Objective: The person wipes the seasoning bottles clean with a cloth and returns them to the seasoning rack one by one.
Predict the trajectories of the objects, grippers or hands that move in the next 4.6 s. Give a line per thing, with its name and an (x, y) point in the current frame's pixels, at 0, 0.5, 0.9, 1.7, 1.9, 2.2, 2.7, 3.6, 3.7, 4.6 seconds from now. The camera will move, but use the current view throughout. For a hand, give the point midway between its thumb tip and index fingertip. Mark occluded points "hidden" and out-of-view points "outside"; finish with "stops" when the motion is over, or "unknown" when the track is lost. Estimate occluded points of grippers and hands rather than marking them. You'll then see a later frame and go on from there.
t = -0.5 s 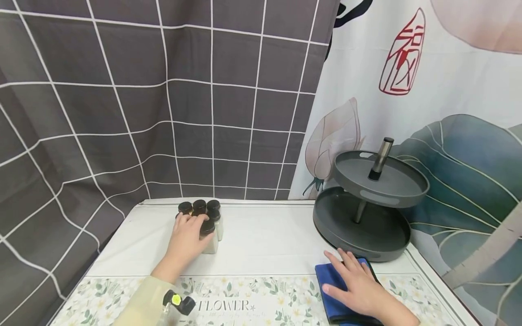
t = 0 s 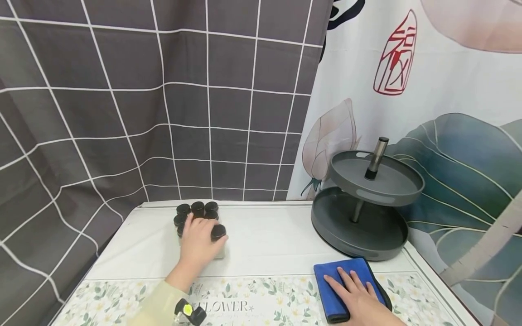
glass seasoning bottle with black cap: (219, 241) (260, 254) (258, 255) (259, 256) (258, 255) (258, 255) (256, 254) (255, 254) (254, 253) (253, 247)
blue cloth with black trim: (347, 286) (347, 286) (348, 288) (278, 249) (278, 250) (276, 248) stops
left hand: (226, 230) (268, 247) (265, 256) (262, 257) (262, 258) (262, 260) (262, 258) (260, 257) (260, 258) (255, 244)
right hand: (331, 302) (337, 311) (348, 303) (279, 255) (279, 256) (279, 257) (276, 258) stops

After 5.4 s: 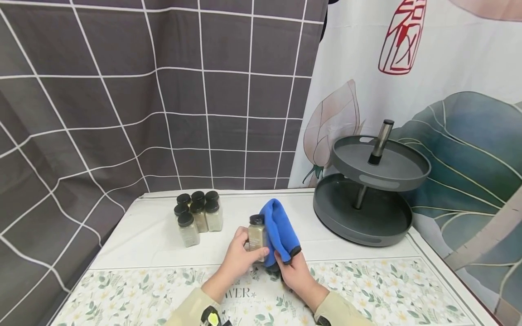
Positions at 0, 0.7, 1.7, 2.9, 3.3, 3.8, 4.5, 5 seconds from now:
glass seasoning bottle with black cap: (257, 236) (262, 236) (263, 238) (264, 238) (264, 238) (270, 243) stops
blue cloth with black trim: (281, 232) (289, 232) (288, 232) (286, 233) (285, 231) (284, 240) (286, 236) (284, 243)
right hand: (280, 243) (289, 242) (286, 244) (287, 243) (284, 243) (287, 240) stops

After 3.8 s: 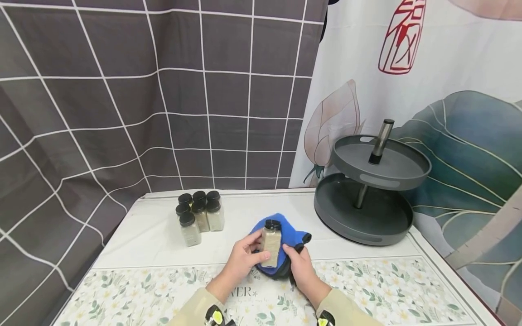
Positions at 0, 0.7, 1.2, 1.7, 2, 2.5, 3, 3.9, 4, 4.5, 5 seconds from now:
glass seasoning bottle with black cap: (271, 243) (272, 240) (270, 240) (272, 239) (271, 239) (272, 242) (264, 248) (267, 249) (267, 251) (268, 255) (266, 256)
blue cloth with black trim: (285, 239) (288, 235) (285, 242) (292, 230) (289, 234) (288, 230) (280, 231) (283, 232) (286, 231) (282, 232) (287, 231)

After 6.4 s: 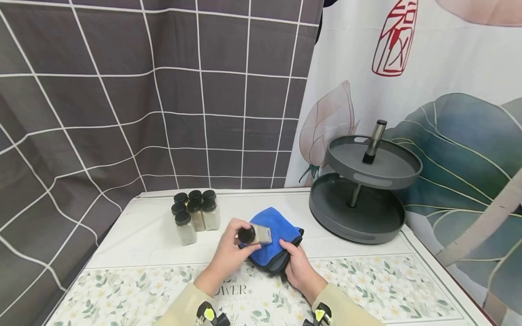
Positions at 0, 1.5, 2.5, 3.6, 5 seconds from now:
glass seasoning bottle with black cap: (255, 235) (248, 261) (256, 256) (257, 244) (266, 253)
blue cloth with black trim: (277, 238) (268, 229) (293, 222) (294, 264) (294, 264)
left hand: (256, 236) (264, 247) (268, 250) (266, 246) (273, 244)
right hand: (283, 235) (275, 236) (300, 219) (274, 230) (270, 234)

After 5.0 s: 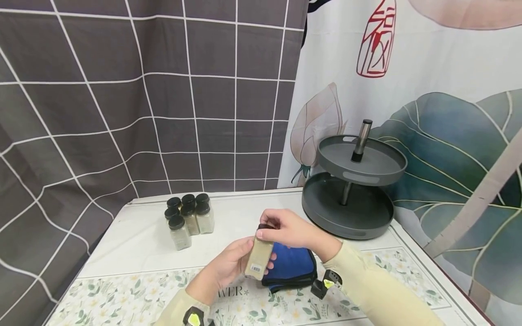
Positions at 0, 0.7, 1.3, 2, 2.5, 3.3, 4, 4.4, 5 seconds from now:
glass seasoning bottle with black cap: (260, 253) (263, 246) (327, 203) (353, 220) (357, 220) (375, 218) stops
glass seasoning bottle with black cap: (179, 233) (179, 233) (179, 233) (179, 233) (179, 233) (179, 233) (179, 230) (180, 231) (251, 245)
blue cloth with black trim: (290, 266) (290, 266) (290, 266) (290, 266) (290, 266) (290, 266) (290, 266) (282, 253) (278, 232)
left hand: (267, 243) (268, 243) (259, 239) (245, 233) (243, 233) (237, 229) (182, 230) (183, 236) (255, 249)
right hand: (263, 234) (264, 225) (330, 197) (355, 210) (357, 210) (376, 204) (286, 264) (284, 263) (286, 228)

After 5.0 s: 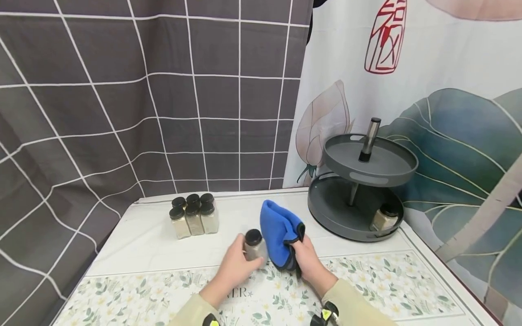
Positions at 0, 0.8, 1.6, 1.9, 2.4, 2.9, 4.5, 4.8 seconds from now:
left hand: (259, 250) (267, 257) (267, 258) (267, 258) (267, 253) stops
right hand: (291, 229) (288, 232) (287, 233) (287, 234) (286, 235) (281, 238) stops

